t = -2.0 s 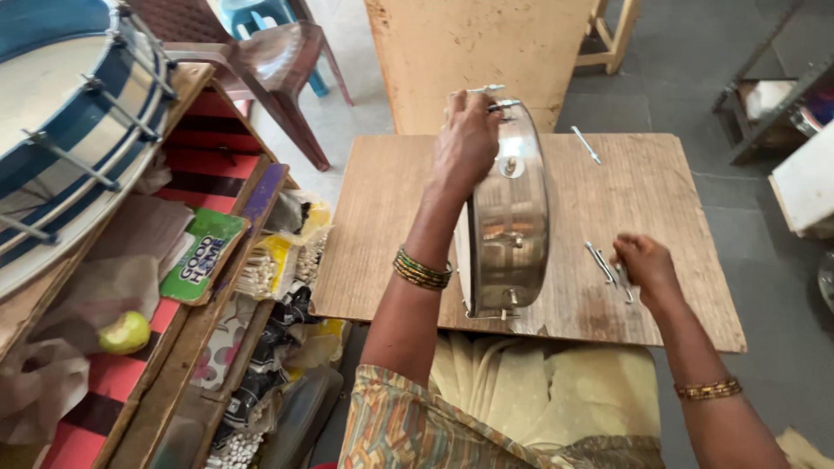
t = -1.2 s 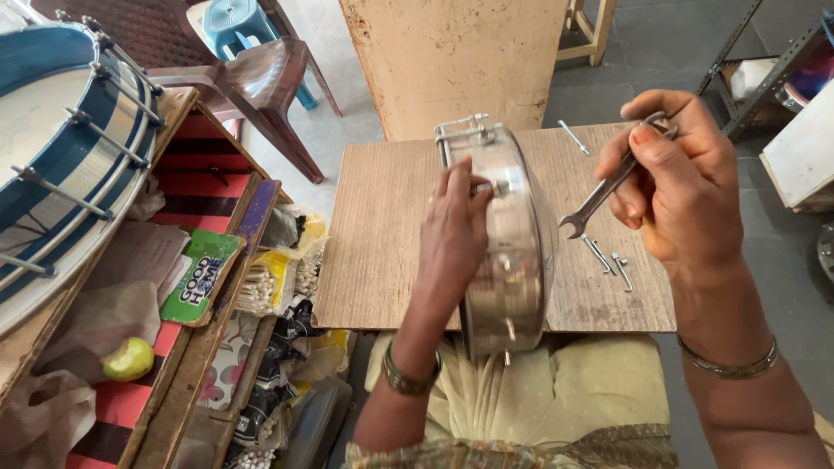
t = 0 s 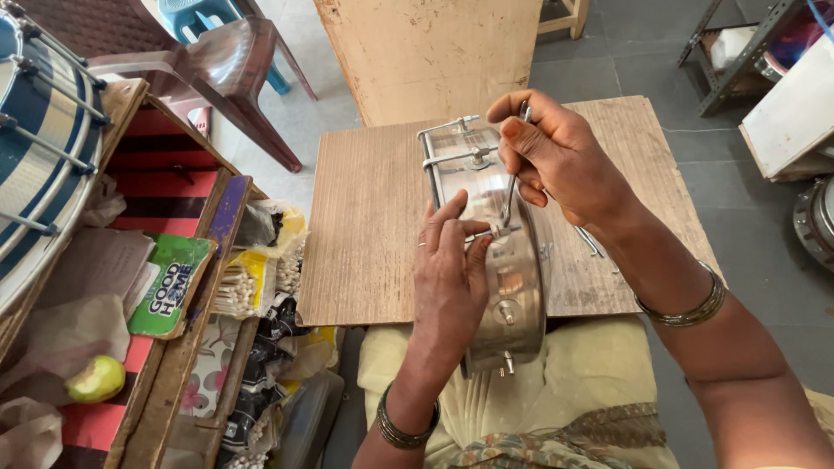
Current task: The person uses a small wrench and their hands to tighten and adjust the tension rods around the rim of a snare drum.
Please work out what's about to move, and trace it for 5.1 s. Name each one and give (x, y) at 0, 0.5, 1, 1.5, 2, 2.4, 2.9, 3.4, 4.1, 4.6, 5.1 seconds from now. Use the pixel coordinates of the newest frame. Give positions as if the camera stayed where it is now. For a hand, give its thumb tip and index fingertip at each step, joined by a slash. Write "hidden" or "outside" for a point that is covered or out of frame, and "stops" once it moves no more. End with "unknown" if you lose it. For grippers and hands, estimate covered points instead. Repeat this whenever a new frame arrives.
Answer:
steel drum with tension rods: (493, 248) (486, 250) (475, 255) (485, 260) (484, 257) (493, 257) (489, 251) (495, 256) (493, 255) (490, 249) (497, 253)
small open-ended wrench: (515, 167) (502, 187) (505, 268) (519, 187) (536, 284) (507, 177) (517, 274) (495, 184) (525, 177) (506, 273) (503, 172)
right hand: (510, 118)/(492, 123) (486, 134)/(471, 147) (506, 313)/(509, 311) (504, 148)/(491, 139) (534, 294)/(532, 298) (490, 138)/(478, 135) (521, 314)/(526, 317) (478, 150)/(464, 141) (522, 150)/(506, 133) (491, 303)/(493, 297) (489, 138)/(475, 135)

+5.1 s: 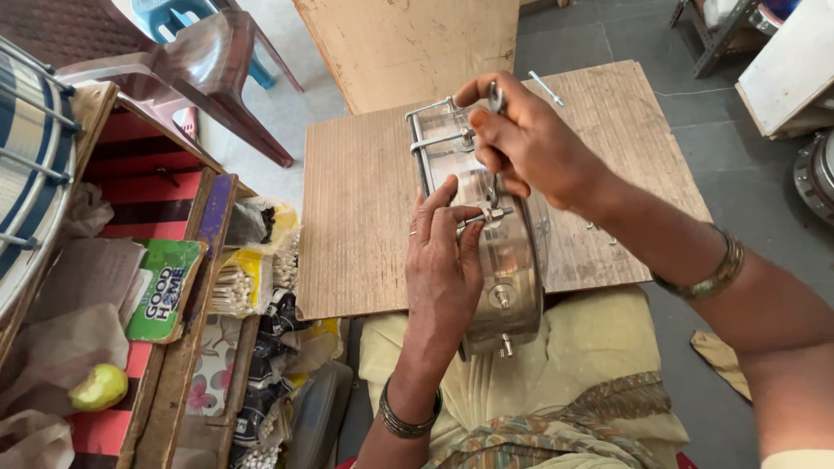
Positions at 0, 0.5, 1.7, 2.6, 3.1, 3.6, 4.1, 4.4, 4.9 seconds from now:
steel drum with tension rods: (493, 231) (492, 230) (482, 227) (483, 224) (475, 223) (477, 227) (471, 207) (485, 181) (481, 179)
small open-ended wrench: (494, 146) (496, 156) (512, 256) (568, 235) (571, 246) stops
left hand: (477, 222)/(472, 216) (478, 226)/(474, 218) (479, 229)/(475, 220) (454, 240)/(443, 218) (455, 241)/(432, 213) (456, 235)/(446, 217) (442, 169)/(429, 159) (448, 101)/(429, 69) (450, 98)/(425, 90)
right hand: (477, 110)/(463, 109) (477, 109)/(464, 115) (490, 271)/(496, 271) (556, 193)/(559, 175) (519, 268)/(515, 235) (507, 223)/(497, 198) (487, 156)/(483, 142) (483, 72)/(477, 59) (480, 73)/(482, 67)

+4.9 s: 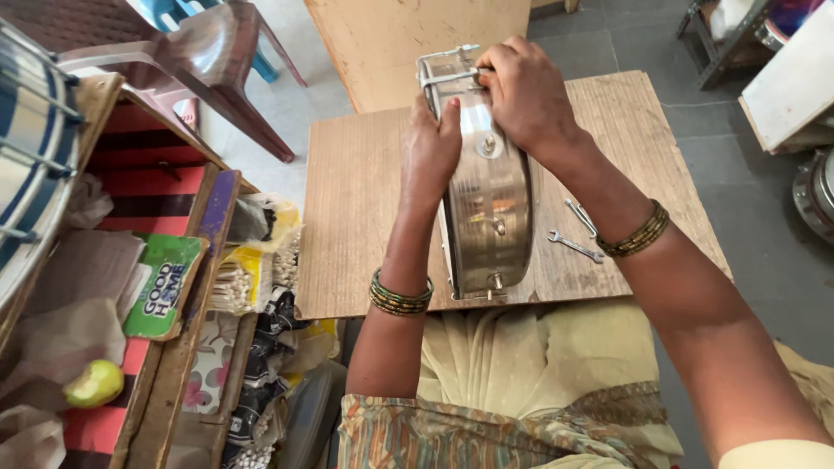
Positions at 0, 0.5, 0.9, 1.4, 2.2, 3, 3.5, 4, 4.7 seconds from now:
steel drum with tension rods: (482, 177) (470, 143) (478, 148) (480, 140) (465, 142) (451, 165) (461, 161) (462, 154) (484, 154)
left hand: (454, 99)/(431, 91) (445, 99)/(425, 76) (470, 110)/(465, 96) (466, 112)/(463, 100) (442, 130)/(439, 119) (426, 102)/(398, 64) (439, 93)/(425, 69) (437, 88)/(425, 64) (476, 86)/(479, 59)
right hand: (483, 75)/(486, 69) (482, 76)/(482, 64) (505, 116)/(504, 101) (501, 113)/(502, 90) (483, 129)/(486, 118) (461, 160)/(454, 143) (480, 194)/(476, 148) (479, 218)/(490, 155) (523, 161)/(511, 142)

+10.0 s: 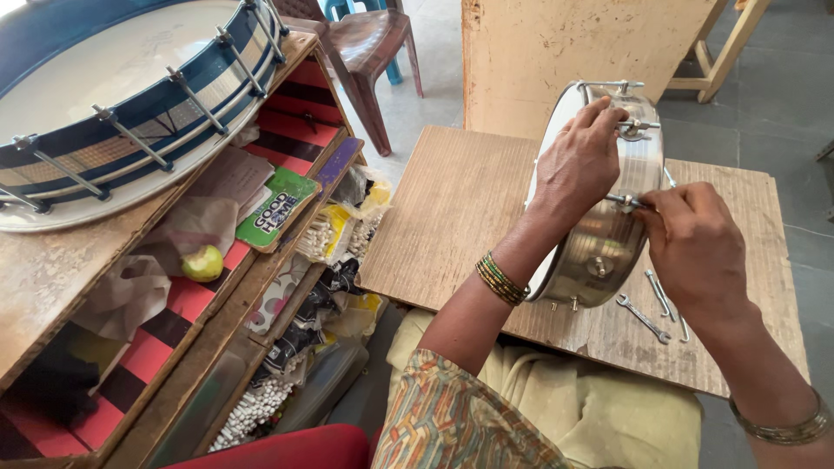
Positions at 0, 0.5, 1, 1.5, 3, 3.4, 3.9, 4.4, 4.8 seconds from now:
steel drum with tension rods: (602, 198) (601, 196) (599, 196) (591, 194) (575, 202) stops
left hand: (611, 134)/(622, 114) (611, 133)/(622, 114) (606, 130)/(613, 105) (573, 159)/(556, 160) (618, 364)/(637, 348) (599, 111)/(594, 87) (566, 130)/(573, 112) stops
right hand: (641, 213)/(646, 197) (640, 213)/(642, 197) (649, 201)/(652, 176) (597, 139)/(594, 137) (557, 178)/(547, 176) (591, 196)/(588, 191) (664, 289)/(662, 287) (659, 315)/(659, 315) (648, 321)/(659, 319)

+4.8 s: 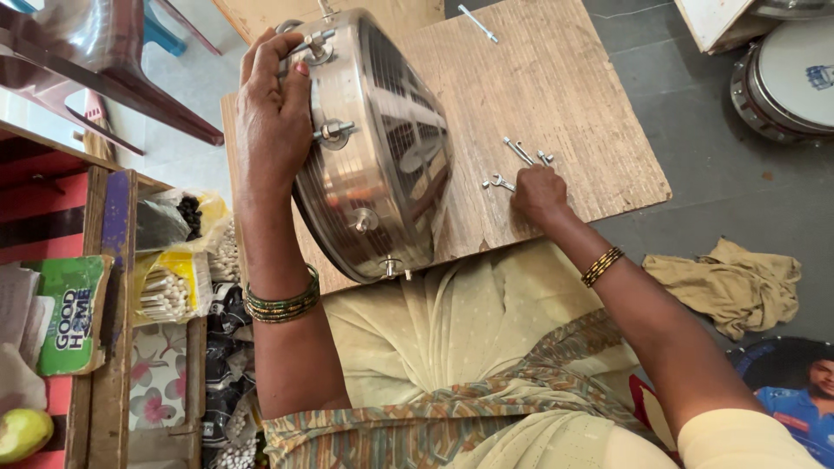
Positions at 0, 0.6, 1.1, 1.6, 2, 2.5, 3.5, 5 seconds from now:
steel drum with tension rods: (365, 149) (358, 149) (331, 164) (338, 151) (366, 143) (374, 153) (387, 159) (385, 147)
small open-ended wrench: (516, 190) (509, 197) (448, 190) (532, 159) (538, 143) (455, 85) (386, 69) (382, 42)
left hand: (298, 66)/(296, 42) (281, 84)/(281, 60) (227, 122)/(214, 101) (244, 95)/(234, 73) (283, 67)/(282, 43) (305, 80)/(293, 53) (340, 87)/(313, 56) (339, 77)/(319, 29)
right hand: (521, 191)/(529, 183) (512, 203)/(521, 194) (449, 196)/(450, 190) (531, 160)/(532, 162) (531, 148)/(540, 130) (449, 88)/(471, 8) (357, 16)/(353, 2) (347, 1)/outside

